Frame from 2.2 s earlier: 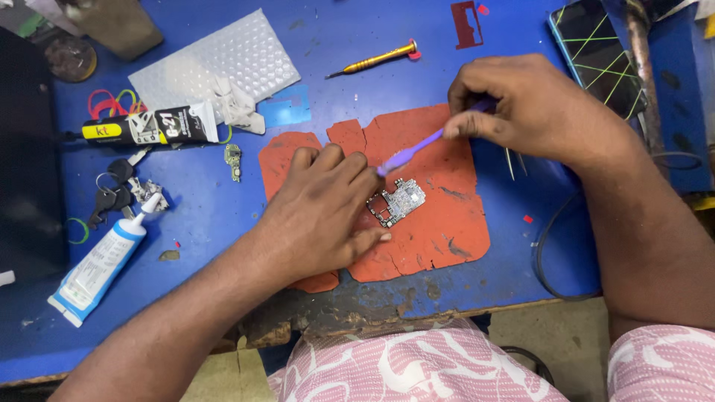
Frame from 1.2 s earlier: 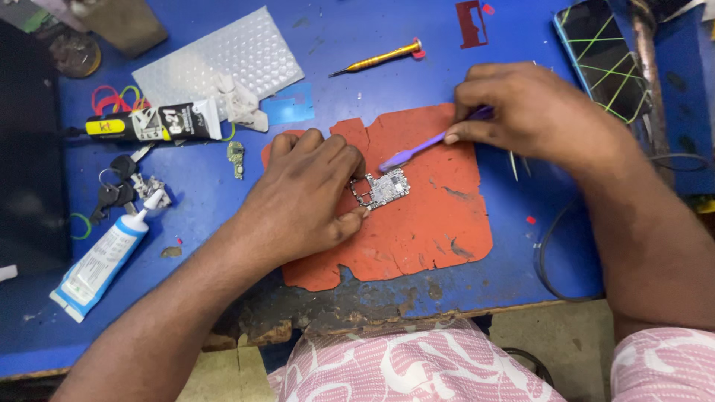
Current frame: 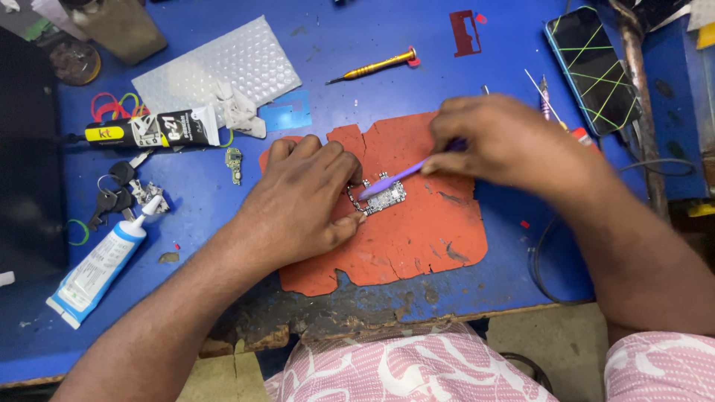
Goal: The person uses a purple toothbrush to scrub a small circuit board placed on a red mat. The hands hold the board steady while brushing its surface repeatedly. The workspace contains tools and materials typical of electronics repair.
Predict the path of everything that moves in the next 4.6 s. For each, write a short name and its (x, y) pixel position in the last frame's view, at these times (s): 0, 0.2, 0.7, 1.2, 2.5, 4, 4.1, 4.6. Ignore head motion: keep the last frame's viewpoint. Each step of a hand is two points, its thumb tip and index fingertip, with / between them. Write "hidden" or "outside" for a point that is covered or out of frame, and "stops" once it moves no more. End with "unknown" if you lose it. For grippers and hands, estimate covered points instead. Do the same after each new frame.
purple toothbrush: (411, 170) (418, 170) (421, 170) (402, 180) (401, 184) (434, 170) (423, 175) (408, 182)
right hand: (425, 174)/(442, 150) (434, 174)/(451, 147) (434, 174)/(449, 150) (425, 186)/(445, 166) (422, 191)/(440, 169) (448, 170)/(469, 149) (436, 175)/(456, 157) (428, 182)/(451, 169)

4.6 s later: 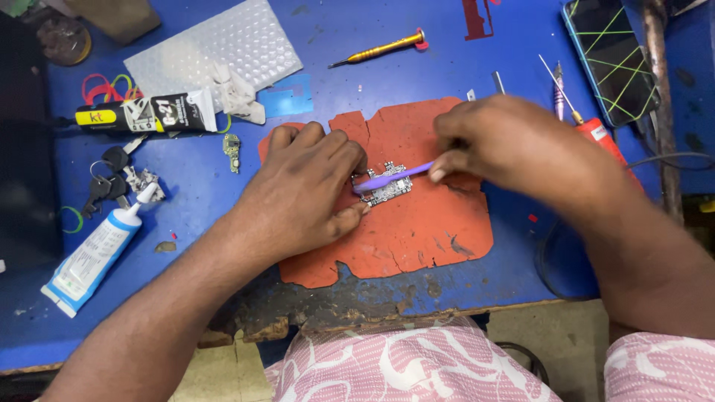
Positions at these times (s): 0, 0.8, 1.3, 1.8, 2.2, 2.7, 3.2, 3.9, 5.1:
purple toothbrush: (416, 170) (446, 154) (422, 168) (436, 168) (448, 175) (416, 194) (444, 181) (471, 135) (437, 184)
small silver circuit board: (382, 185) (385, 186) (384, 185) (386, 187) (385, 190) (385, 191) (384, 190) (387, 190) (388, 211)
left hand: (357, 215)/(351, 173) (359, 213)/(355, 171) (358, 214)/(355, 174) (358, 213)/(357, 175) (350, 195)/(358, 181) (354, 191)/(358, 177) (354, 189)/(357, 177) (376, 224)/(362, 173) (357, 209)/(380, 189)
right hand: (436, 171)/(461, 157) (468, 152)/(477, 132) (445, 168)/(468, 159) (453, 169)/(475, 162) (471, 175)/(492, 159) (440, 204)/(461, 177) (466, 184)/(478, 165) (496, 133)/(499, 108) (458, 176)/(462, 153)

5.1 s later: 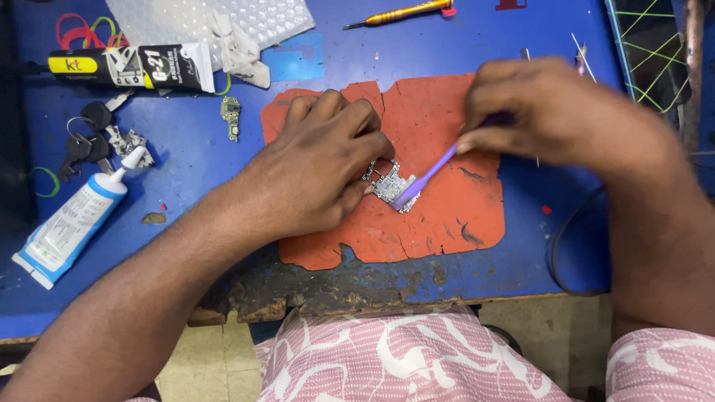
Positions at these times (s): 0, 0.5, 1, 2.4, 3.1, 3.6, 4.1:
purple toothbrush: (444, 160) (435, 168) (438, 155) (431, 141) (431, 140) (414, 159) (436, 141)
right hand: (467, 153)/(473, 127) (455, 167)/(464, 146) (457, 153)/(468, 128) (449, 139)/(463, 116) (451, 137)/(461, 112) (436, 158)/(455, 131) (454, 139)/(468, 115)

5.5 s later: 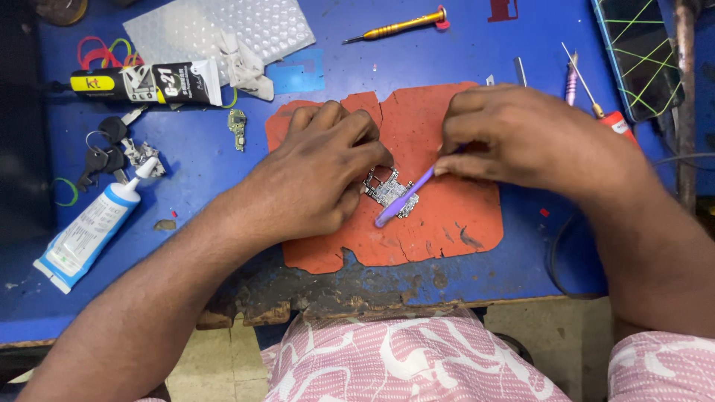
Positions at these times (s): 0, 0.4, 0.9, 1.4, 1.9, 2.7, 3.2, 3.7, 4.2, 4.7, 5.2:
purple toothbrush: (426, 178) (440, 174) (438, 168) (428, 166) (453, 134) (447, 148) (424, 158) (453, 147) (428, 164) (432, 164) (445, 151)
right hand: (447, 179)/(462, 155) (461, 175)/(464, 154) (456, 167)/(468, 143) (448, 163)/(463, 139) (479, 129)/(484, 100) (464, 142)/(477, 117) (447, 152)/(469, 127) (468, 142)/(483, 117) (448, 159)/(467, 136) (452, 160)/(464, 135) (462, 146)/(477, 120)

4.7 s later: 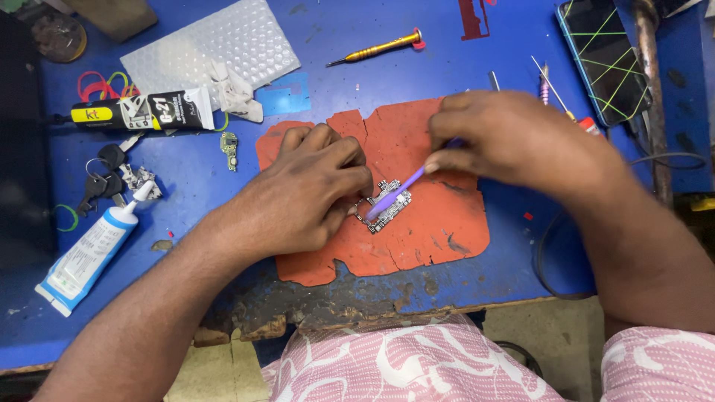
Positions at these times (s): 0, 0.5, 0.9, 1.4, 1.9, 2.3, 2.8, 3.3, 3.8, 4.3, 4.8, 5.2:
purple toothbrush: (416, 176) (427, 164) (423, 168) (414, 180) (434, 163) (431, 164) (417, 178) (437, 160) (405, 182) (424, 166) (427, 161) (419, 170)
right hand: (434, 171)/(444, 147) (442, 158)/(455, 133) (438, 163)/(449, 140) (433, 177)/(452, 155) (449, 155)/(464, 134) (447, 158)/(458, 135) (439, 174)/(459, 155) (453, 153)/(467, 133) (427, 176)/(444, 156) (440, 163)/(451, 141) (442, 157)/(457, 132) (435, 167)/(448, 145)

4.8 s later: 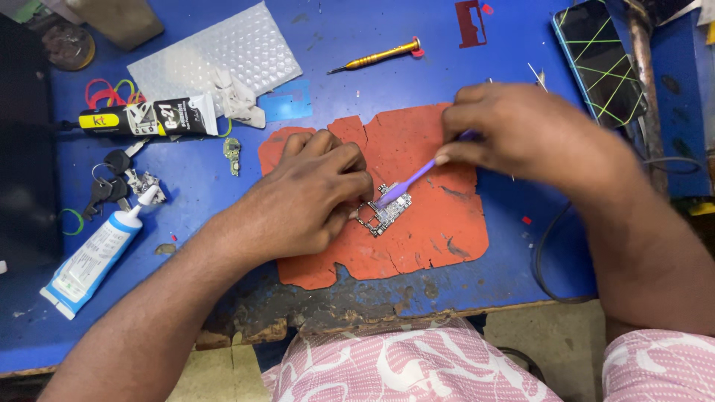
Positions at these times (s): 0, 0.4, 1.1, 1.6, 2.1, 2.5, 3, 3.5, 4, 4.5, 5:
purple toothbrush: (427, 166) (419, 175) (429, 174) (418, 191) (434, 180) (429, 185) (406, 188) (430, 171) (416, 175) (412, 180) (434, 167)
right hand: (442, 163)/(456, 138) (435, 173)/(448, 150) (445, 169)/(456, 146) (439, 187)/(448, 168) (451, 172)/(456, 149) (446, 181)/(454, 160) (429, 185)/(442, 166) (446, 165)/(457, 144) (435, 174)/(443, 150) (431, 177)/(443, 154) (450, 161)/(461, 142)

